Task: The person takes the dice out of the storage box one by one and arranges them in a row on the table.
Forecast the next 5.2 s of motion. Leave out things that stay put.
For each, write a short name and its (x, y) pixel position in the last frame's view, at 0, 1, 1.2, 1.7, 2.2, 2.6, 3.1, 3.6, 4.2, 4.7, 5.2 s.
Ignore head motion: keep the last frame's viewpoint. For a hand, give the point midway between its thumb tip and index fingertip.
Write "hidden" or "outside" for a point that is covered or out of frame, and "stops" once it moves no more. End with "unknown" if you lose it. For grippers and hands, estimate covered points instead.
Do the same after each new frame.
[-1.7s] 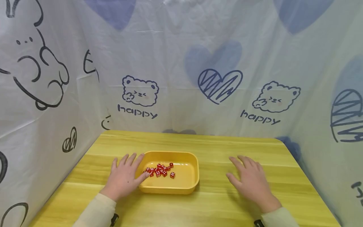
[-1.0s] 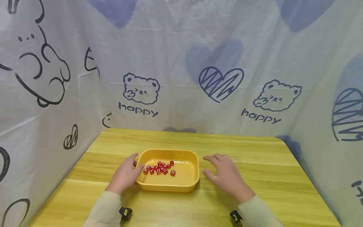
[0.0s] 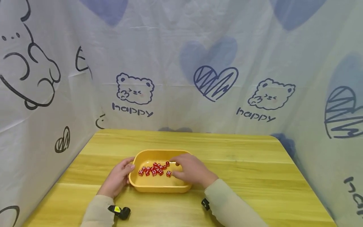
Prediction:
red die with white pips: (168, 173) (168, 173) (168, 173) (169, 174) (169, 175) (167, 173) (173, 164) (192, 157) (202, 163) (204, 168) (204, 169)
right hand: (170, 164) (169, 171) (169, 170) (169, 173) (168, 172) (166, 169) (172, 161) (189, 156) (199, 160) (200, 166) (200, 166)

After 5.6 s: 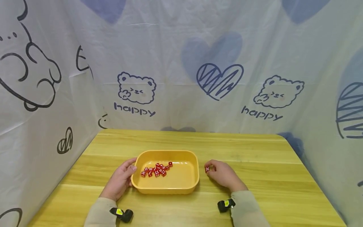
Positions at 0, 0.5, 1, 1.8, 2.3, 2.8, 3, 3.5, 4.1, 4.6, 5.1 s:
right hand: (203, 167) (203, 166) (200, 162) (194, 160) (185, 160) (178, 160) (175, 161) (169, 165) (165, 167) (164, 169) (163, 171)

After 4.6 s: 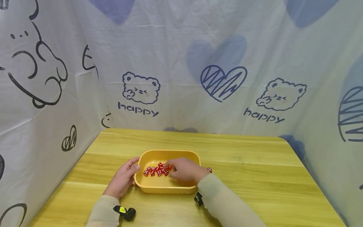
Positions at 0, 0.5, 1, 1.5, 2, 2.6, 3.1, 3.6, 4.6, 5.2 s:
red die with white pips: (166, 173) (166, 173) (168, 177) (168, 175) (171, 167) (180, 163) (189, 161) (199, 160) (214, 165) (215, 169)
right hand: (166, 169) (166, 171) (168, 175) (168, 173) (170, 165) (179, 161) (187, 159) (197, 157) (210, 162) (211, 166)

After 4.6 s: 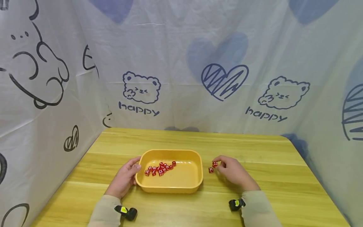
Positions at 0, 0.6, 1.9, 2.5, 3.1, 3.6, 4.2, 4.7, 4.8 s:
right hand: (211, 162) (213, 166) (211, 165) (211, 164) (206, 162) (197, 158) (187, 156) (181, 155) (179, 156)

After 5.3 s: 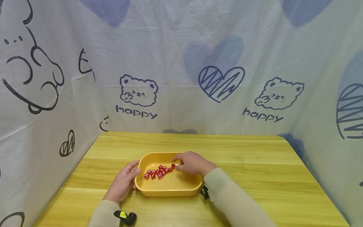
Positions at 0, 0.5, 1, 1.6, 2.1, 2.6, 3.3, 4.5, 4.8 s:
red die with white pips: (173, 166) (173, 166) (176, 169) (176, 167) (176, 165) (183, 161) (199, 157) (217, 166) (218, 168)
right hand: (173, 162) (172, 164) (176, 168) (174, 166) (174, 164) (181, 159) (196, 155) (213, 163) (214, 166)

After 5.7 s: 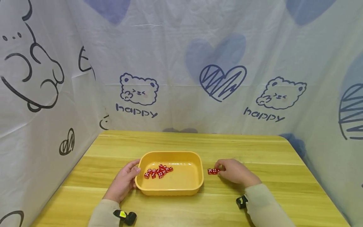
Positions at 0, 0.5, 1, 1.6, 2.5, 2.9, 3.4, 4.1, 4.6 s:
right hand: (213, 168) (208, 162) (204, 159) (196, 157) (178, 160) (173, 163) (171, 163) (171, 167) (172, 172)

